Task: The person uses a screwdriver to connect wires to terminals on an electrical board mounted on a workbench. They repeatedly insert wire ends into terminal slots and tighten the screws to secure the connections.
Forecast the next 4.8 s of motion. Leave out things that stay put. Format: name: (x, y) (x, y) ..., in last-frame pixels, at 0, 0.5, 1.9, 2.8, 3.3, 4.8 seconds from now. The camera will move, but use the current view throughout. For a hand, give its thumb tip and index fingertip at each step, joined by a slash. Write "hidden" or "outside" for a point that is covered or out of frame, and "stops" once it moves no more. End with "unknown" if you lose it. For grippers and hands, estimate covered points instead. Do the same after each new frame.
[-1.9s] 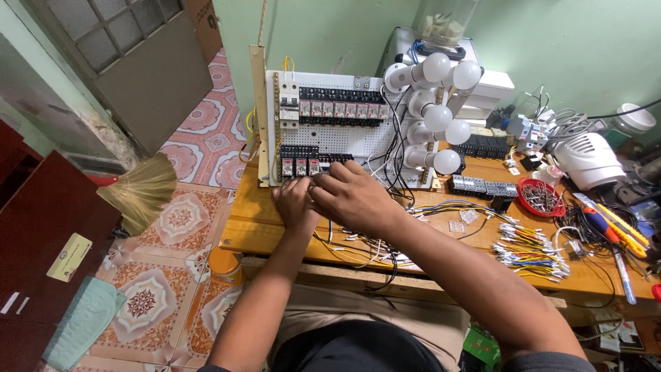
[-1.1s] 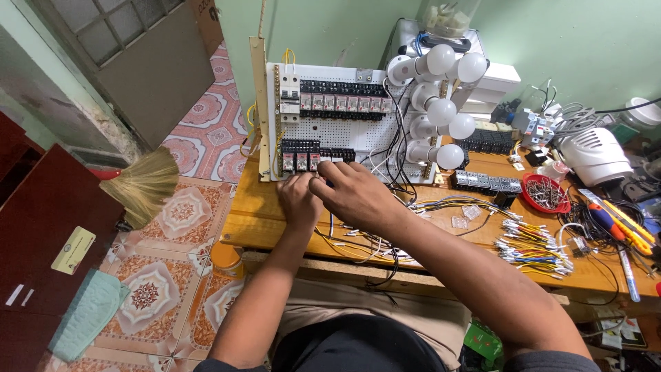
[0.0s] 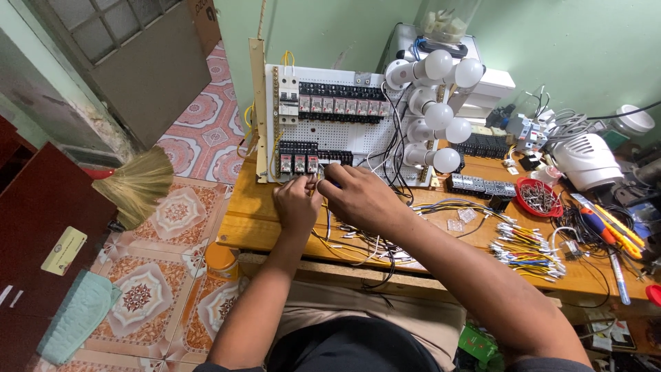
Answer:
orange and blue screwdriver: (324, 180) (320, 182) hidden (314, 186) (385, 189) (338, 179)
right hand: (331, 195)/(323, 186) (327, 196)/(321, 189) (317, 195)/(321, 187) (310, 194)/(322, 187) (380, 185)/(384, 179) (332, 185)/(336, 171)

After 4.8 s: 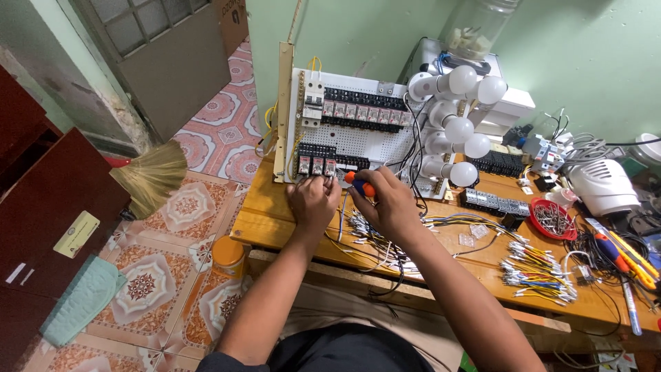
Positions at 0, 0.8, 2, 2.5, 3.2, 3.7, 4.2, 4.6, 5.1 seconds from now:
orange and blue screwdriver: (358, 184) (348, 187) (335, 179) (337, 177) (339, 174) (346, 182) (355, 192) (362, 200) outside
right hand: (352, 190)/(357, 176) (345, 204)/(345, 198) (341, 188)/(332, 187) (334, 189)/(326, 186) (336, 189)/(341, 185) (338, 191)/(339, 188) (331, 196)/(337, 190) (342, 203)/(353, 197) outside

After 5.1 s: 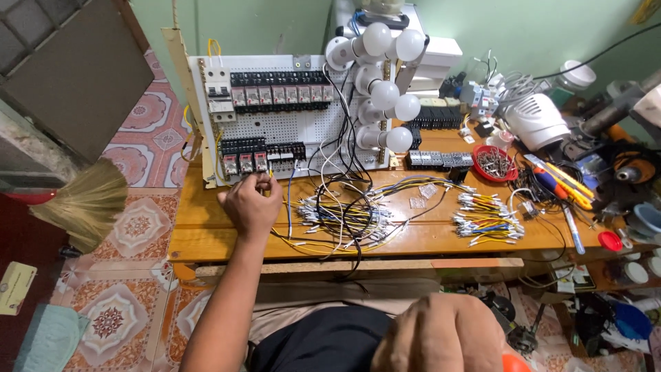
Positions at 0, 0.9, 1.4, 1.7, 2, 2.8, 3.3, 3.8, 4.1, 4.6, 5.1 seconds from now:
orange and blue screwdriver: (513, 363) (364, 230) (300, 168) (285, 160) (286, 161) (284, 161) (275, 157) (268, 160) (280, 158) (275, 161) (270, 157)
right hand: (510, 354)/outside (356, 213)/(340, 212) (288, 177)/(288, 159) (278, 168)/(276, 151) (282, 168)/(276, 153) (281, 171)/(279, 158) (279, 167)/(273, 155) (269, 169)/(268, 159) (275, 168)/(276, 155) (275, 170)/(272, 156) (272, 170)/(268, 155)

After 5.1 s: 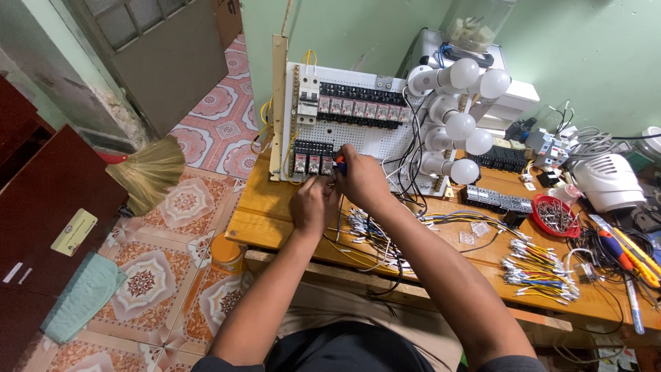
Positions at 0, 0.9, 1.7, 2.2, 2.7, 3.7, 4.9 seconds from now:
orange and blue screwdriver: (340, 164) (373, 167) (373, 166) (354, 178) (345, 183) hidden (334, 178)
right hand: (339, 176)/(339, 162) (360, 169)/(365, 158) (363, 169)/(362, 148) (351, 187)/(355, 177) (345, 191)/(344, 189) (334, 197)/(330, 190) (333, 194)/(327, 184)

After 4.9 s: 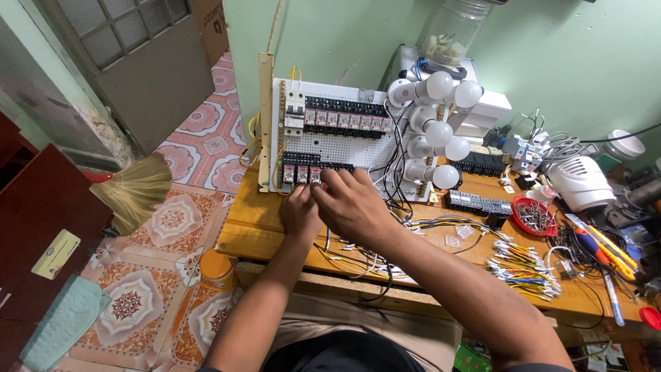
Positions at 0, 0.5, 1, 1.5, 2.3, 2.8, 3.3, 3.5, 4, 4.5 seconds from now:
orange and blue screwdriver: (323, 186) (321, 188) (327, 190) (453, 240) (461, 260) stops
left hand: (317, 200)/(316, 196) (318, 198)/(317, 195) (324, 193)/(320, 194) (323, 194)/(320, 195) (322, 191)/(321, 198) (322, 188)/(322, 198) (323, 189)/(323, 194) (322, 189)/(323, 193) stops
right hand: (322, 201)/(317, 192) (321, 200)/(316, 194) (332, 206)/(330, 206) (462, 237)/(470, 232) (468, 261)/(479, 252) (464, 261)/(475, 251) (463, 261)/(474, 254) stops

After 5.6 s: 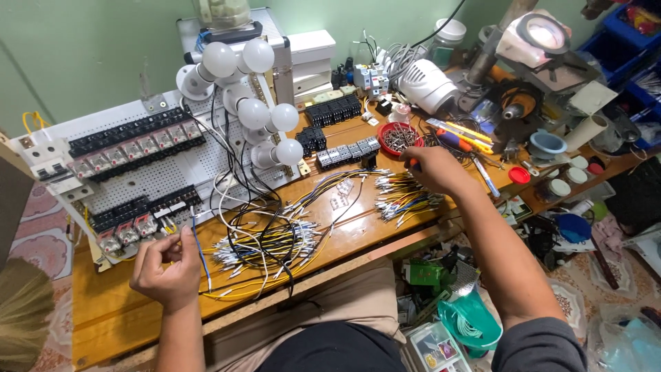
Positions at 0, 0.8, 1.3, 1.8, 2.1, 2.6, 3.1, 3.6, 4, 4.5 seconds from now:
orange and blue screwdriver: (414, 162) (430, 155) (316, 254) (317, 264) (311, 268) (303, 274) (299, 245) (315, 233) (328, 237) (330, 243)
yellow wire with white ends: (208, 293) (201, 295) (153, 287) (153, 287) (153, 287) (153, 287) (153, 287) (153, 287) (186, 296) (193, 298)
small metal screw: hidden (407, 150) (279, 248) (281, 267) (281, 272) (277, 281) (273, 259) (288, 238) (305, 240) (306, 248)
left hand: (182, 225)/(178, 241) (167, 235)/(168, 244) (271, 250)/(272, 229) (293, 277)/(279, 273) (290, 275)/(284, 273) (289, 284)/(288, 298) (268, 268)/(270, 263) (215, 260)/(214, 260) (165, 239)/(167, 251) (170, 233)/(171, 242)
right hand: (413, 171)/(401, 160) (418, 163)/(409, 147) (292, 260)/(291, 242) (286, 269)/(287, 263) (283, 271)/(290, 274) (276, 281)/(287, 281) (274, 250)/(278, 257) (291, 231)/(291, 233) (309, 230)/(312, 233) (310, 240)/(314, 242)

